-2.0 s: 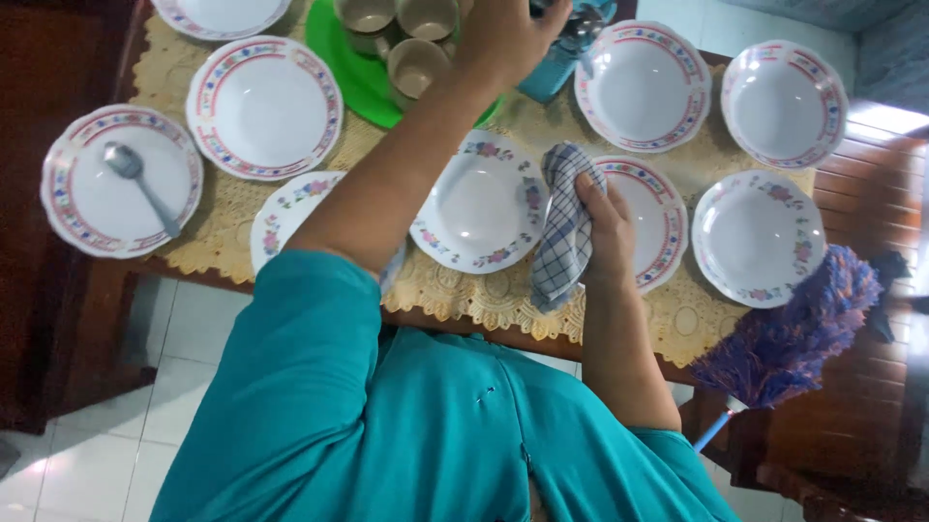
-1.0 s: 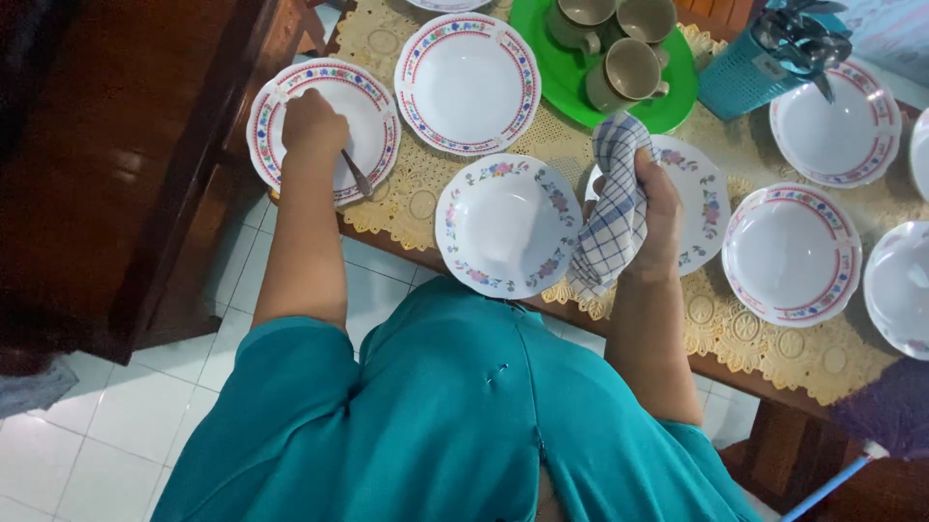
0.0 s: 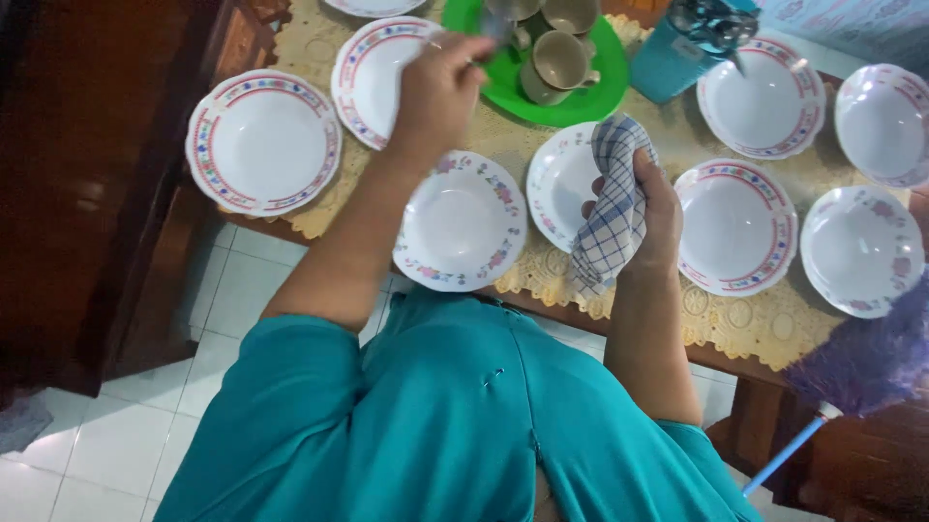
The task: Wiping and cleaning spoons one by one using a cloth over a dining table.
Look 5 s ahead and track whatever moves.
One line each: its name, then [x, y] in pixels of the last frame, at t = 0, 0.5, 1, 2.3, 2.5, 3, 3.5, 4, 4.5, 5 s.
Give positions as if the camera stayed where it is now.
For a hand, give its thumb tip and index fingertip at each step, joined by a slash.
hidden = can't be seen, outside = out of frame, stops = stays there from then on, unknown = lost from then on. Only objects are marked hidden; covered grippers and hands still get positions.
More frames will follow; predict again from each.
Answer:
metal spoon: [476, 46] [727, 145] [718, 144] [719, 136] [725, 120] [727, 118] [726, 114] [727, 117] [731, 119] [726, 112]
checkered cloth: [613, 203] [718, 187] [766, 170] [755, 147] [732, 174] [739, 163] [756, 140] [761, 134] [762, 136] [743, 138]
left hand: [472, 70]/[487, 39] [693, 175]/[723, 156] [699, 164]/[704, 161] [695, 157]/[726, 121] [694, 150]/[715, 118] [692, 146]/[719, 118] [689, 139]/[714, 117] [690, 142]/[717, 114] [699, 141]/[731, 108] [690, 137]/[718, 106]
right hand: [641, 157]/[616, 160] [738, 156]/[749, 139] [804, 152]/[816, 131] [759, 137]/[787, 113] [745, 152]/[753, 128] [746, 147]/[763, 121] [766, 137]/[789, 116] [763, 131]/[786, 108] [763, 135]/[785, 103] [741, 141]/[763, 115]

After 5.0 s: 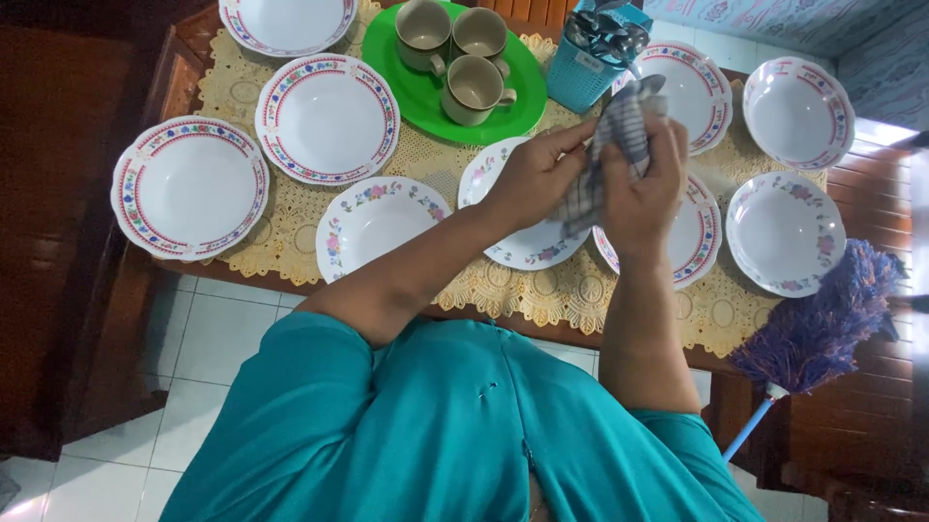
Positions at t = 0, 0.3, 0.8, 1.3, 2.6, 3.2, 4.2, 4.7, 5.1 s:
metal spoon: [601, 122] [597, 128] [590, 131] [581, 127] [604, 137] hidden [601, 134] [630, 120] [594, 115]
checkered cloth: [617, 145] [620, 150] [608, 151] [579, 160] [628, 154] [610, 144] [639, 169] [617, 166] [603, 158]
left hand: [578, 147]/[599, 116] [569, 156]/[591, 125] [563, 155]/[590, 126] [553, 156]/[576, 126] [570, 176]/[592, 150] [573, 165]/[599, 137] [572, 161]/[600, 126] [588, 142]/[618, 108] [595, 115]/[619, 108]
right hand: [616, 148]/[629, 122] [623, 147]/[639, 123] [605, 151]/[623, 123] [583, 160]/[592, 131] [630, 141]/[648, 113] [614, 135]/[624, 115] [671, 125]/[656, 140] [662, 140]/[670, 119] [621, 133]/[638, 112]

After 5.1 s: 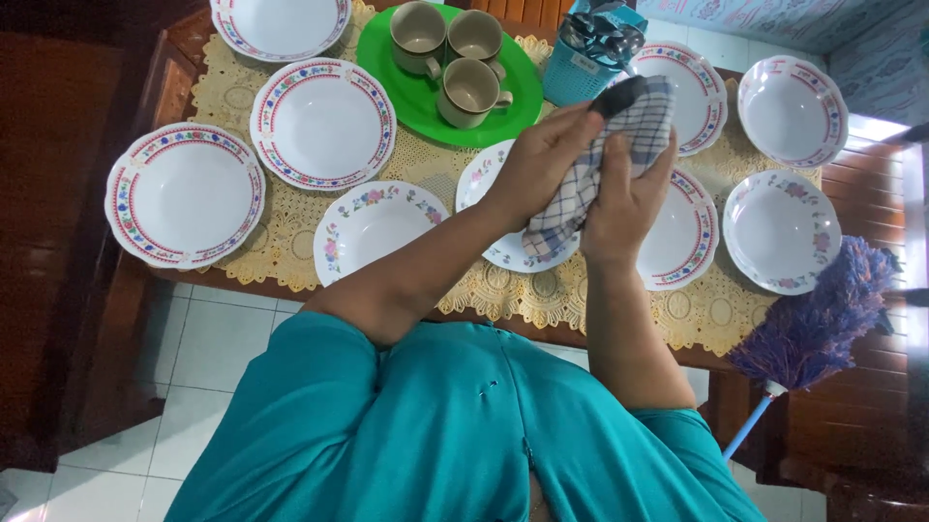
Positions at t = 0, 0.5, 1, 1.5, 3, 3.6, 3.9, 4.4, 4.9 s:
metal spoon: [592, 119] [572, 125] [562, 112] [541, 120] [527, 126] [580, 111] [557, 116] [607, 153] hidden
checkered cloth: [602, 162] [569, 185] [569, 183] [588, 170] [574, 174] [612, 163] [581, 179] [690, 173] [687, 140]
left hand: [594, 119]/[617, 112] [574, 110]/[595, 84] [566, 84]/[575, 117] [548, 90]/[559, 124] [525, 73]/[549, 127] [580, 130]/[613, 121] [563, 123]/[586, 128] [584, 164]/[603, 171] [605, 196]/[625, 181]
right hand: [621, 137]/[637, 116] [587, 157]/[595, 135] [587, 157]/[595, 143] [607, 140]/[612, 133] [553, 193]/[578, 156] [563, 182]/[610, 148] [538, 197]/[574, 151] [616, 179]/[701, 165] [648, 154]/[696, 127]

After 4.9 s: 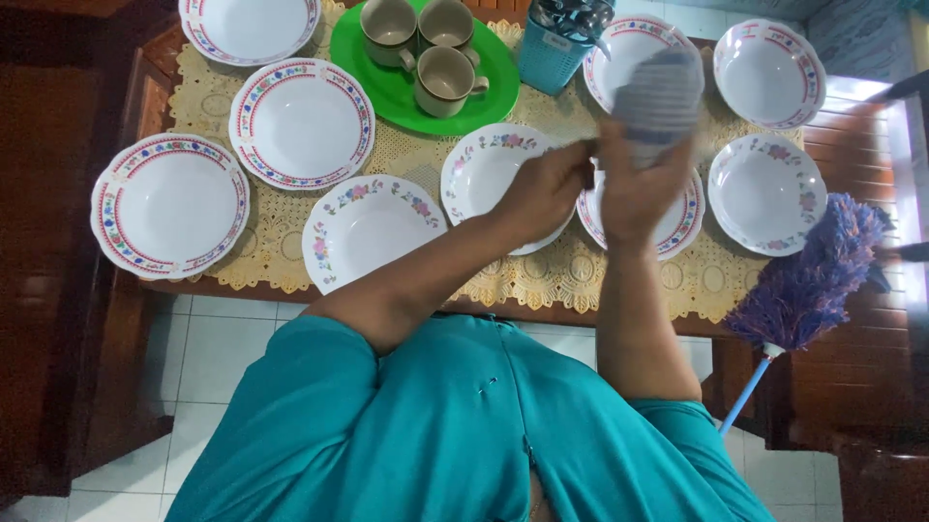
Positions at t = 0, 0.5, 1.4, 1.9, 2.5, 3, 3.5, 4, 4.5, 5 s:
metal spoon: hidden hidden hidden hidden [581, 110] [557, 125] [559, 97] [545, 91] [524, 97] [534, 82]
checkered cloth: [656, 101] [609, 93] [622, 94] [613, 94] [643, 81] [611, 102] [575, 131] [565, 146] [557, 149] [577, 137]
left hand: [584, 168]/[603, 152] [572, 136]/[590, 130] [577, 135]/[596, 131] [570, 124]/[593, 123] [575, 122]/[593, 112] [558, 93]/[581, 76] [548, 87]/[573, 80] [559, 88]/[577, 87] [522, 88]/[531, 113] [543, 93]/[570, 74]
right hand: [619, 119]/[664, 88] [582, 106]/[615, 88] [591, 107]/[652, 65] [582, 110]/[631, 69] [609, 90]/[657, 51] [582, 125]/[619, 95] [551, 147]/[578, 115] [543, 160]/[565, 130] [538, 163]/[553, 139] [541, 158]/[555, 137]

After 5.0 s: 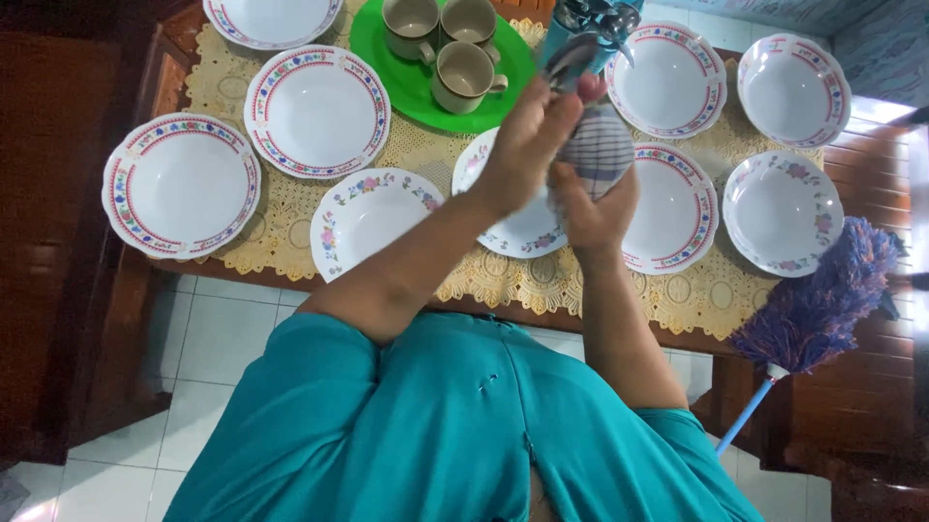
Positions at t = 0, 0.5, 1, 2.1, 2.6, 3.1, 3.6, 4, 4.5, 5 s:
metal spoon: [557, 90] [609, 107] [609, 105] [609, 139] [608, 139] [610, 145] [604, 145] [597, 140] stops
checkered cloth: [595, 148] [589, 179] [589, 206] [663, 112] [671, 107] [676, 114] [673, 114] [668, 109] [649, 107] [647, 109]
left hand: [565, 102]/[594, 85] [592, 127]/[614, 135] [606, 117]/[613, 143] [592, 167]/[616, 144] [592, 169]/[607, 145] [593, 168]/[608, 148] [584, 165]/[608, 151] [579, 162]/[604, 148] [579, 157]/[609, 145] [584, 155]/[612, 148]
right hand: [557, 167]/[573, 146] [573, 178]/[575, 142] [616, 192]/[560, 179] [630, 117]/[683, 102] [639, 109]/[682, 99] [645, 118]/[688, 101] [635, 116]/[703, 98] [636, 113]/[691, 102] [625, 113]/[674, 96] [623, 113]/[665, 99]

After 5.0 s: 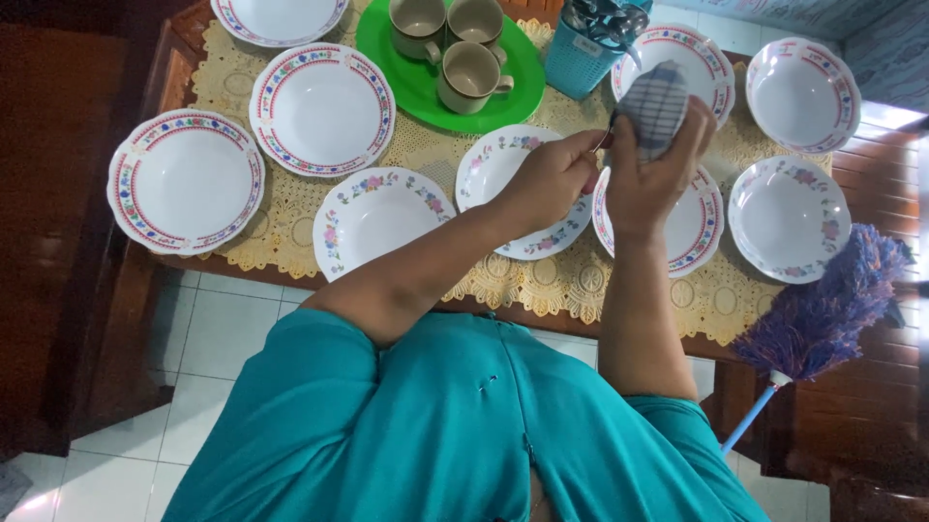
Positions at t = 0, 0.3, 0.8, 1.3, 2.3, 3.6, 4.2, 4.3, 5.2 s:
metal spoon: [607, 136] [607, 134] [616, 134] [612, 137] [610, 138] [594, 129] [615, 89] [607, 92] hidden
checkered cloth: [653, 110] [682, 99] [689, 113] [672, 121] [651, 126] [600, 182] [600, 168] [592, 172] [630, 115]
left hand: [589, 156]/[617, 149] [587, 154]/[612, 139] [597, 153]/[618, 153] [597, 160]/[605, 173] [605, 144]/[611, 159] [605, 73]/[601, 81] [608, 102]/[618, 95] [599, 88]/[616, 85] [581, 136]/[597, 129]
right hand: [629, 114]/[672, 101] [648, 109]/[705, 88] [705, 102]/[718, 86] [684, 108]/[690, 92] [683, 108]/[648, 99] [594, 194]/[564, 158] [577, 171]/[575, 130] [563, 177]/[561, 140] [621, 106]/[666, 89]

